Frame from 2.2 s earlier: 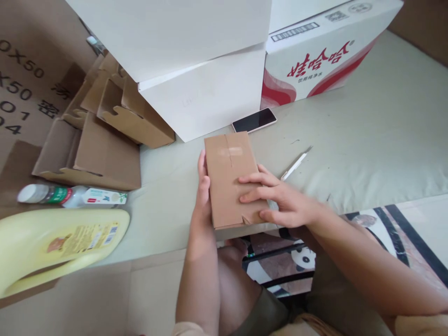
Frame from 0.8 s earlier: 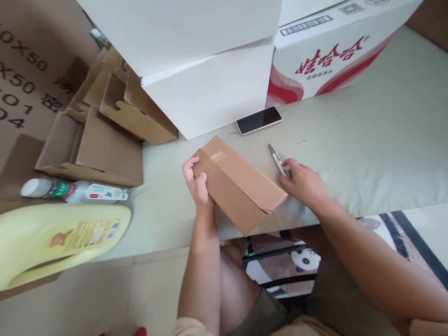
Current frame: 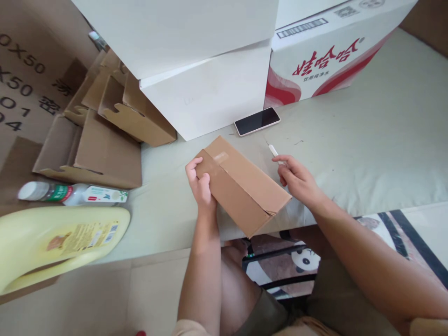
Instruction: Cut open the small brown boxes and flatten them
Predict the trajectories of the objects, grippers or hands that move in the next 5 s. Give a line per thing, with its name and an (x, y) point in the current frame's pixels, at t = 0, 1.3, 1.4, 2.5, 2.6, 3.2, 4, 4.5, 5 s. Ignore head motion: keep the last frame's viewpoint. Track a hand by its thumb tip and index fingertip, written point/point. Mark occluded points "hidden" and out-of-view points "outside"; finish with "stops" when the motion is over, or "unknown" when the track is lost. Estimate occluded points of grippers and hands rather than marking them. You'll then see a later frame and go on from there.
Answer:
small brown cardboard box: (242, 185) (253, 190) (250, 189) (245, 194) (245, 195) (253, 195) (265, 176) (267, 179) (278, 174)
white utility knife: (277, 159) hidden hidden (263, 172) (263, 172) (319, 170) (327, 170) (330, 162) (338, 161)
left hand: (207, 175)/(201, 162) (213, 173)/(210, 161) (213, 172)/(209, 160) (211, 172)/(210, 160) (213, 173)/(212, 161) (218, 174)/(215, 162) (235, 168)/(225, 154) (225, 164)/(212, 156) (253, 167)/(223, 145)

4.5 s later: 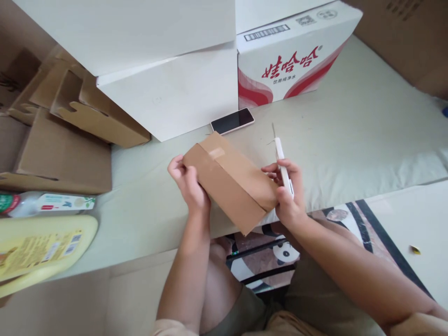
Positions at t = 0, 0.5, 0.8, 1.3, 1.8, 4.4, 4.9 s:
small brown cardboard box: (231, 182) (241, 177) (239, 179) (244, 184) (260, 186) hidden hidden
white utility knife: (283, 164) (290, 163) (291, 164) (296, 162) (377, 181) (300, 216) (306, 205)
left hand: (190, 168)/(179, 160) (217, 171)/(190, 149) (178, 161)/(186, 162) (208, 172)/(195, 167) (220, 188)/(217, 177) unknown
right hand: (280, 188)/(275, 165) (291, 179)/(282, 163) (291, 178)/(280, 163) (287, 168)/(284, 156) (385, 171)/(335, 172) (296, 225)/(277, 207) (305, 208)/(283, 197)

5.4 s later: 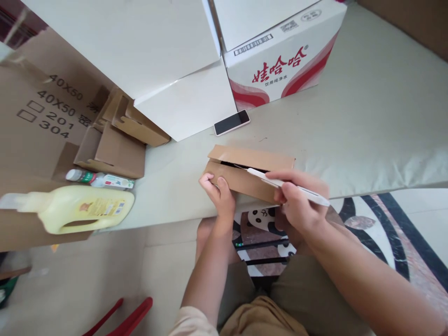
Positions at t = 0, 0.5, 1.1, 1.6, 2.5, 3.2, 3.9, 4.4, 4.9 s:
small brown cardboard box: (249, 172) (246, 175) (245, 174) (245, 174) (245, 174) (244, 173) (233, 171) (219, 172) (242, 158)
white utility knife: (286, 186) (294, 188) (289, 189) (289, 190) (288, 189) (287, 189) (302, 154) (270, 162) (277, 153)
right hand: (279, 182)/(263, 182) (280, 182)/(272, 190) (276, 182)/(269, 191) (274, 183)/(269, 191) (273, 182)/(266, 190) (273, 184)/(268, 191) (281, 161)/(288, 151) (259, 171)/(258, 158) (256, 168)/(268, 147)

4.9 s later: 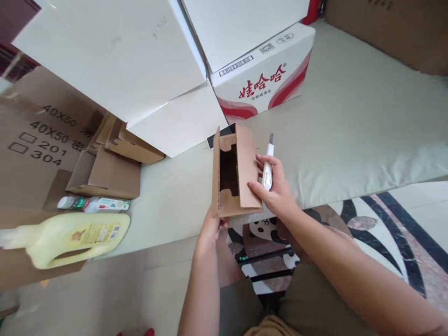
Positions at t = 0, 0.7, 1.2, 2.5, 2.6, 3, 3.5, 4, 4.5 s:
small brown cardboard box: (235, 173) (238, 176) (237, 179) (235, 188) (236, 187) (247, 188) (245, 190) (243, 189) (246, 192)
white utility knife: (268, 166) (269, 166) (263, 167) (259, 171) (261, 168) (300, 164) (275, 216) (275, 224) (307, 228)
left hand: (229, 200)/(230, 206) (234, 210)/(241, 192) (230, 208)/(241, 192) (234, 156)/(234, 146) (234, 153)/(234, 144) (232, 149)/(233, 150) (229, 149)/(229, 155) stops
right hand: (249, 183)/(259, 160) (252, 177)/(259, 159) (252, 184)/(251, 163) (247, 184)/(248, 166) (248, 183)/(251, 164) (281, 203)/(291, 163) (261, 216)/(255, 214) (265, 213)/(257, 216) (290, 214)/(281, 226)

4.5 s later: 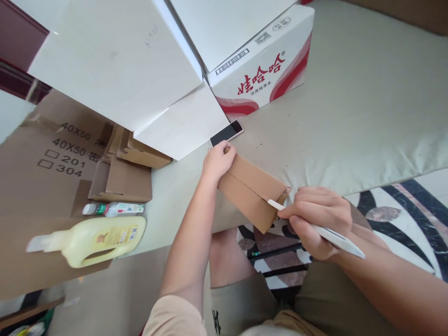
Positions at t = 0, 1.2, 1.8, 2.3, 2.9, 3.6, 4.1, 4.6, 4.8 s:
white utility knife: (312, 227) (326, 230) (325, 225) (326, 217) (327, 213) (324, 199) (314, 199) (333, 175) (316, 171)
right hand: (294, 213)/(285, 225) (305, 214)/(295, 229) (308, 211)/(299, 226) (312, 202)/(303, 220) (313, 197)/(301, 217) (311, 183)/(303, 205) (300, 187)/(291, 205) (341, 154)/(319, 172) (349, 155)/(305, 160)

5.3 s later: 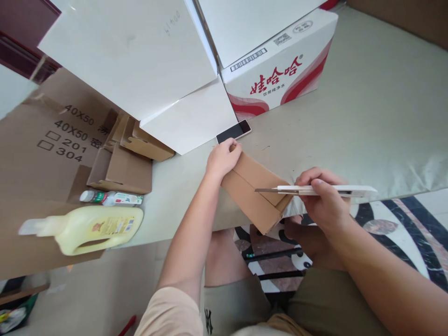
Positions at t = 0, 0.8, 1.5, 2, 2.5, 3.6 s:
small brown cardboard box: (255, 191) (255, 191) (252, 189) (239, 170) (240, 163) (226, 173)
white utility knife: (318, 190) (329, 193) (320, 170) (296, 178) (274, 174) (269, 176)
left hand: (238, 146)/(238, 152) (237, 146)/(237, 152) (232, 145)/(233, 151) (208, 147)/(208, 152) (214, 160)/(228, 167) (216, 201)/(214, 193)
right hand: (308, 180)/(300, 189) (319, 178)/(313, 191) (319, 161)/(302, 161) (277, 178)/(283, 168) (253, 180)/(267, 163) (251, 192)/(263, 173)

